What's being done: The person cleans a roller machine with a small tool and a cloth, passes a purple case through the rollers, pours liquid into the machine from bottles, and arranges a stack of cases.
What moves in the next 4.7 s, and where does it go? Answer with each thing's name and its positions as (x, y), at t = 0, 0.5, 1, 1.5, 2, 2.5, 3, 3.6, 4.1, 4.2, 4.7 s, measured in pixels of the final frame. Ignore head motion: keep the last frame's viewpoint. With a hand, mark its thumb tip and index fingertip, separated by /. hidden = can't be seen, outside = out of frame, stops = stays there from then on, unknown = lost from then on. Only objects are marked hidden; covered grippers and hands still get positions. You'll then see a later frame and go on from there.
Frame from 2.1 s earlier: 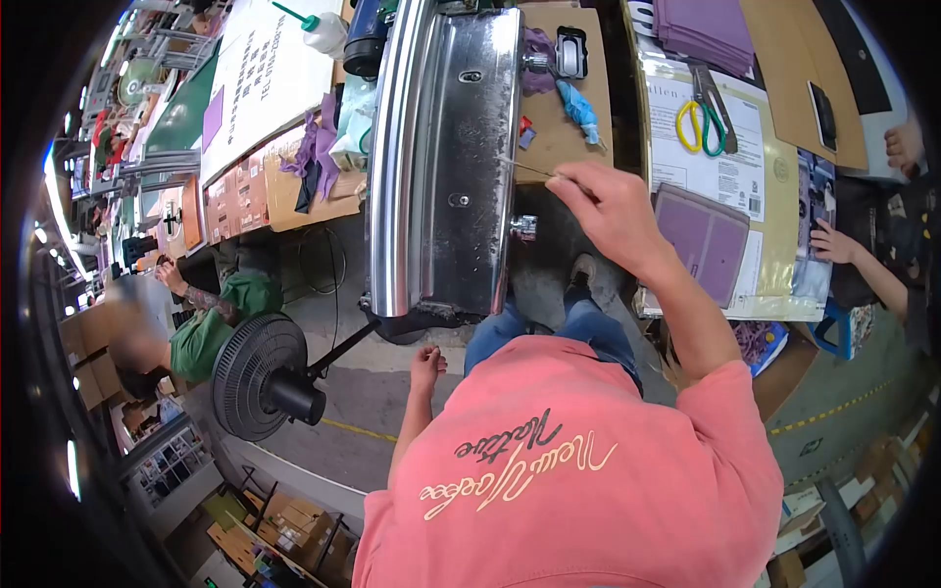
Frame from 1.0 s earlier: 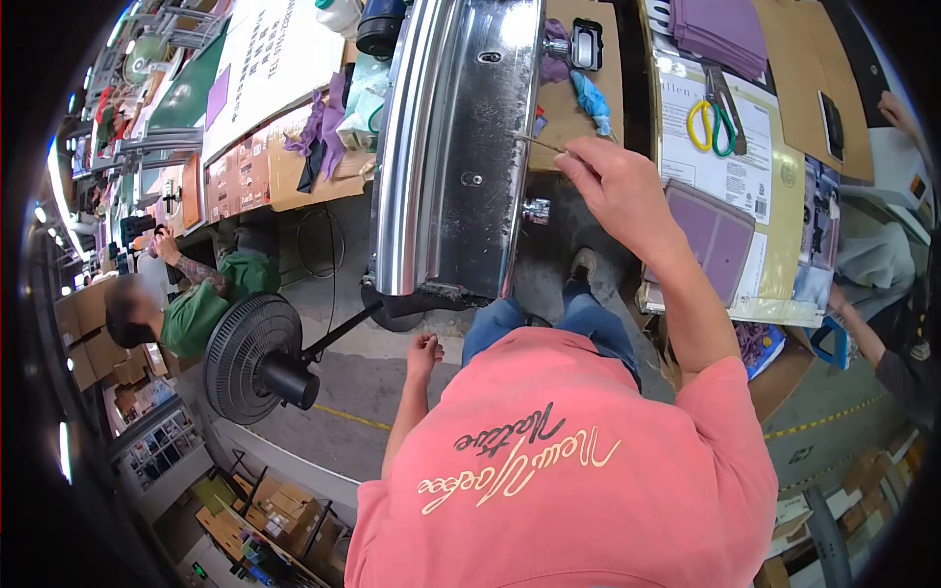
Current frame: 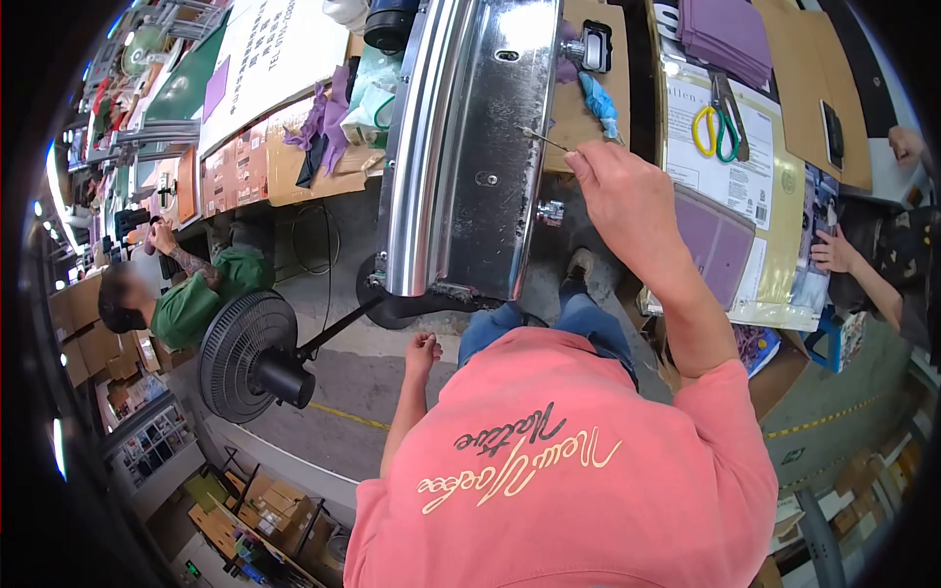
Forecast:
thin metal pick tool with white handle: (568, 150) (605, 153) (574, 192) (582, 182) (606, 172) (602, 190) (577, 195) (622, 142) (590, 94) (592, 92) (606, 85)
left hand: (433, 338)/(434, 338) (428, 334)/(430, 334) (424, 332)/(425, 333) (421, 331)/(423, 331) (420, 337)/(421, 338) (419, 336)/(420, 336) (420, 341)/(421, 341) (418, 332)/(419, 332) (422, 331)/(425, 332) (424, 329)/(428, 329) (435, 301)/(443, 299)
right hand: (581, 164)/(584, 159) (616, 172)/(612, 162) (594, 207)/(589, 190) (592, 192)/(588, 181) (619, 182)/(610, 172) (605, 197)/(607, 192) (584, 204)/(590, 198) (633, 151)/(624, 142) (605, 105)/(605, 102) (624, 98)/(619, 98) (615, 94)/(615, 99)

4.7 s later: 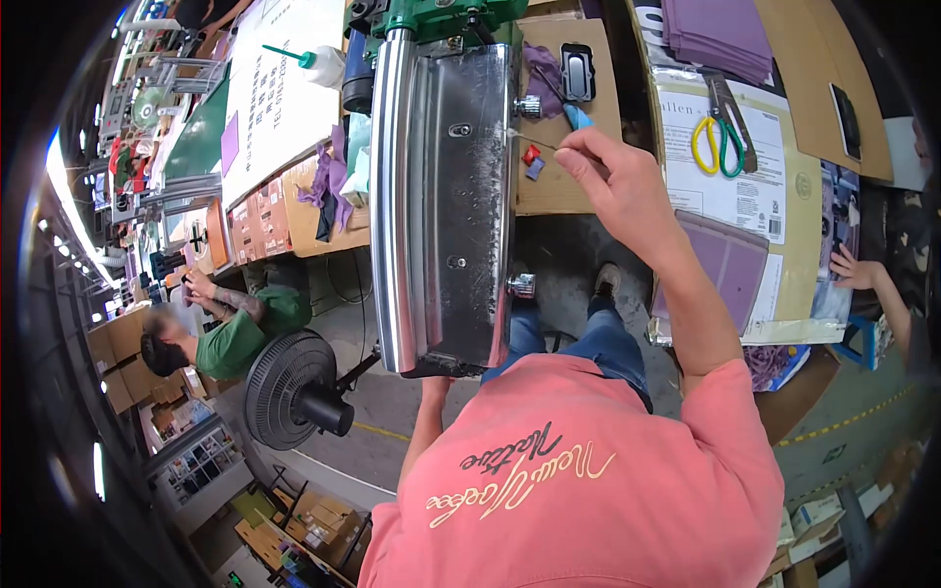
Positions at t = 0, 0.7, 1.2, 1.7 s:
thin metal pick tool with white handle: (559, 148) (601, 135) (567, 207) (567, 180)
left hand: (448, 347)/(457, 343) (457, 354)/(461, 348) (460, 361)/(462, 358) (463, 373)/(463, 367)
right hand: (568, 160)/(572, 161) (601, 122)/(578, 127) (572, 219)/(577, 220) (556, 213)/(568, 216)

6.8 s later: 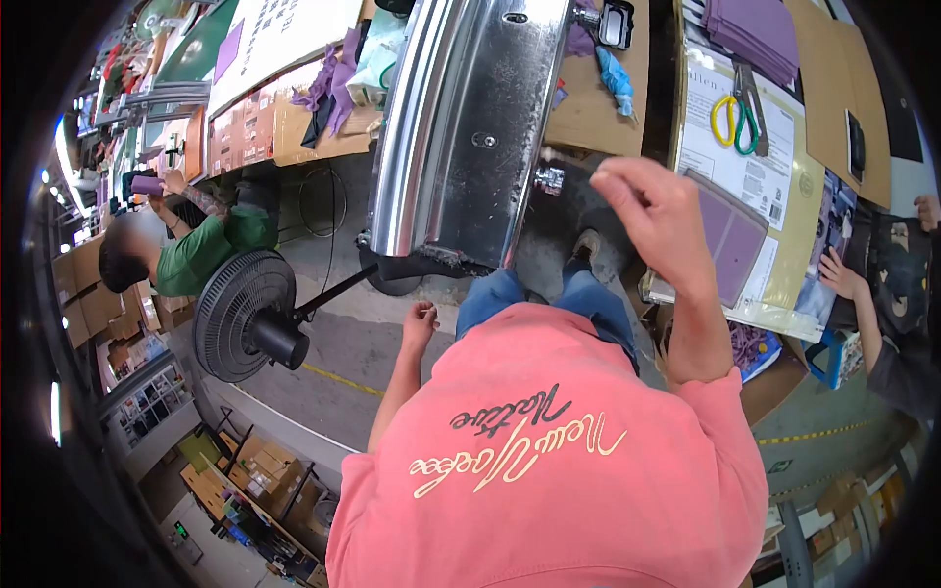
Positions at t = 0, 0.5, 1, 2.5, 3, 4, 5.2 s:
thin metal pick tool with white handle: (593, 169) (609, 170) (580, 167) (638, 139) (571, 145) (579, 150) (654, 171)
right hand: (607, 181)/(611, 178) (613, 199)/(614, 198) (588, 175)/(593, 174) (642, 149)/(634, 161) (594, 162)/(600, 164) (595, 162)/(599, 167) (648, 198)/(632, 203)

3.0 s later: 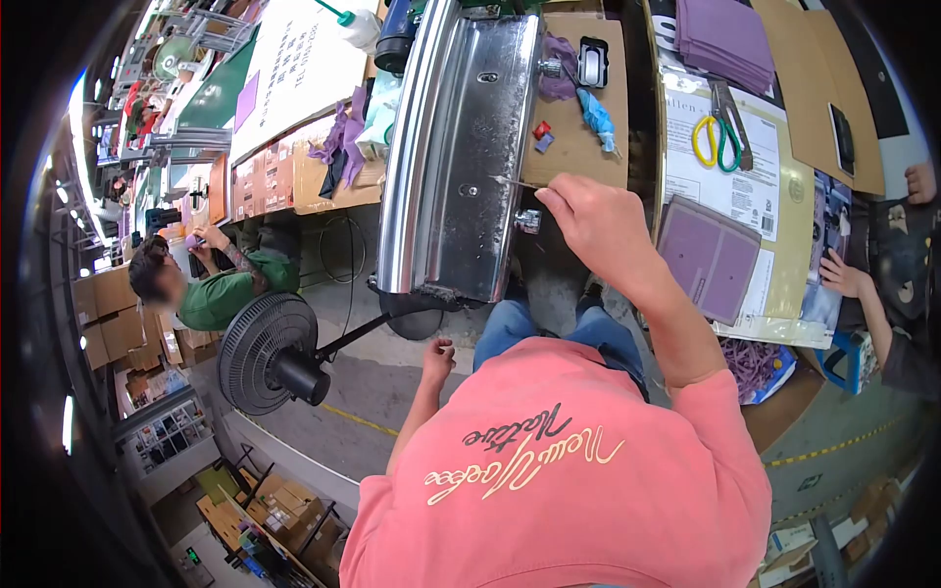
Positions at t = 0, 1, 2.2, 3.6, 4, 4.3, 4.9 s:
thin metal pick tool with white handle: (538, 188) (548, 191) (613, 201) (548, 258) (544, 257) (538, 263) (581, 146)
left hand: (449, 352)/(449, 346) (453, 359)/(453, 345) (464, 353)/(460, 343) (462, 370)/(457, 357) stops
right hand: (559, 200)/(567, 202) (562, 200)/(569, 204) (609, 226)/(599, 233) (565, 268)/(563, 261) (559, 277)/(556, 267) (558, 266)/(552, 256) (592, 168)/(587, 156)

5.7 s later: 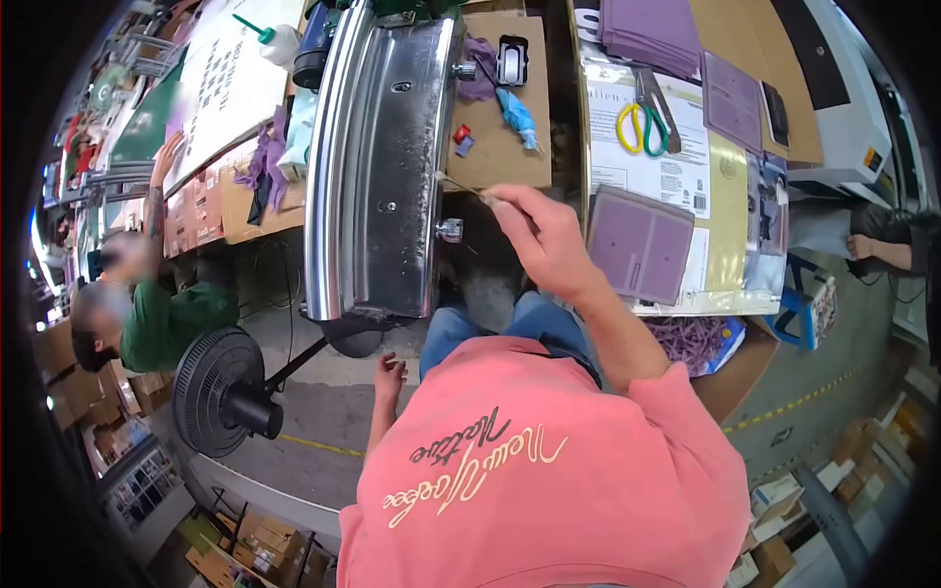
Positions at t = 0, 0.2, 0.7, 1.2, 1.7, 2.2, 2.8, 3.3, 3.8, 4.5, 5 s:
thin metal pick tool with white handle: (484, 197) (537, 196) (573, 196) (490, 284) (224, 323) (218, 319) (202, 372) (191, 431) (194, 405) (483, 316) (522, 157)
purple cloth rag: (266, 173) (266, 173) (266, 173) (266, 176) (212, 237) (214, 304) (225, 320) (174, 371) (147, 340) (274, 167) (268, 170)
left hand: (401, 365)/(395, 356) (402, 367)/(394, 357) (333, 319)/(328, 307) (248, 178)/(237, 172) (194, 233)/(196, 226) (199, 307)/(203, 301) (204, 335)/(200, 333) (156, 402)/(159, 412) (143, 359)/(140, 367) (251, 165)/(247, 165) (245, 220)/(241, 208)
right hand: (504, 212)/(497, 198) (541, 216)/(528, 204) (565, 215)/(552, 210) (492, 290)/(482, 271) (229, 338)/(220, 318) (227, 327)/(219, 317) (210, 337)/(198, 330) (195, 449)/(186, 430) (195, 432)/(198, 418) (473, 336)/(482, 293) (524, 171)/(530, 163)

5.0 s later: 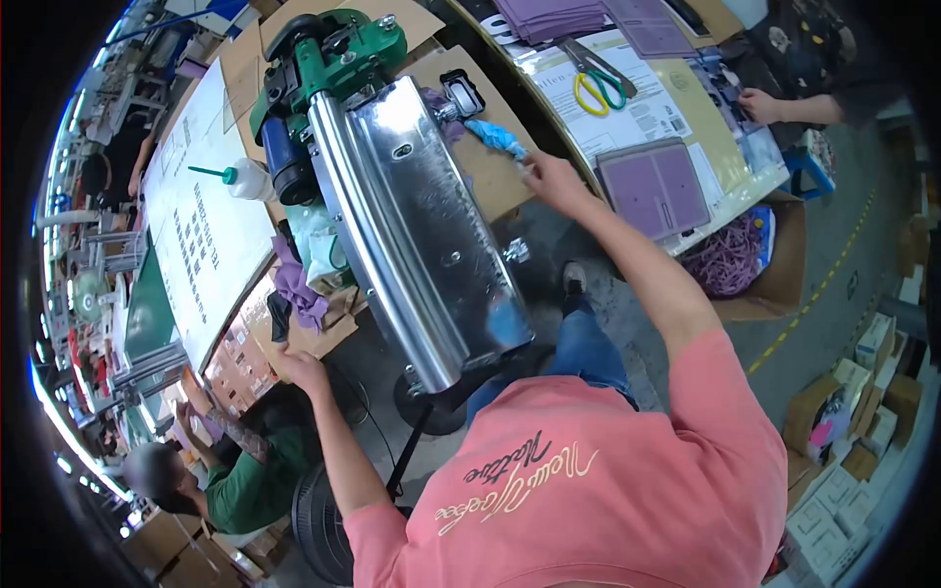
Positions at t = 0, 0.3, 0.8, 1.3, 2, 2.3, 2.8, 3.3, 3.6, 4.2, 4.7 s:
thin metal pick tool with white handle: (522, 168) (481, 163) (489, 163) (489, 163) hidden hidden hidden hidden hidden hidden hidden
flat purple tablet case: (654, 191) (654, 191) (654, 191) (666, 194) (602, 157) (527, 172) (443, 218) (367, 257) (319, 285) (526, 176) (481, 205)
left hand: (297, 351)/(287, 342) (399, 401)/(381, 389) (612, 264)/(592, 243) (633, 230)/(610, 226) (598, 350)/(610, 345) (323, 395)/(297, 341) (326, 260)/(295, 248) (280, 288)/(293, 266) (243, 317)/(258, 297) (268, 225)/(269, 180) (296, 277)/(288, 269)
right hand: (532, 178)/(532, 168) (487, 174)/(490, 163) (694, 190)/(706, 177) (712, 181)/(706, 172) (697, 135)/(679, 109) (612, 128)/(597, 110) (513, 169)/(508, 145) (476, 196)/(486, 138) (448, 174)/(476, 104) (618, 98)/(581, 93) (523, 139)/(505, 135)

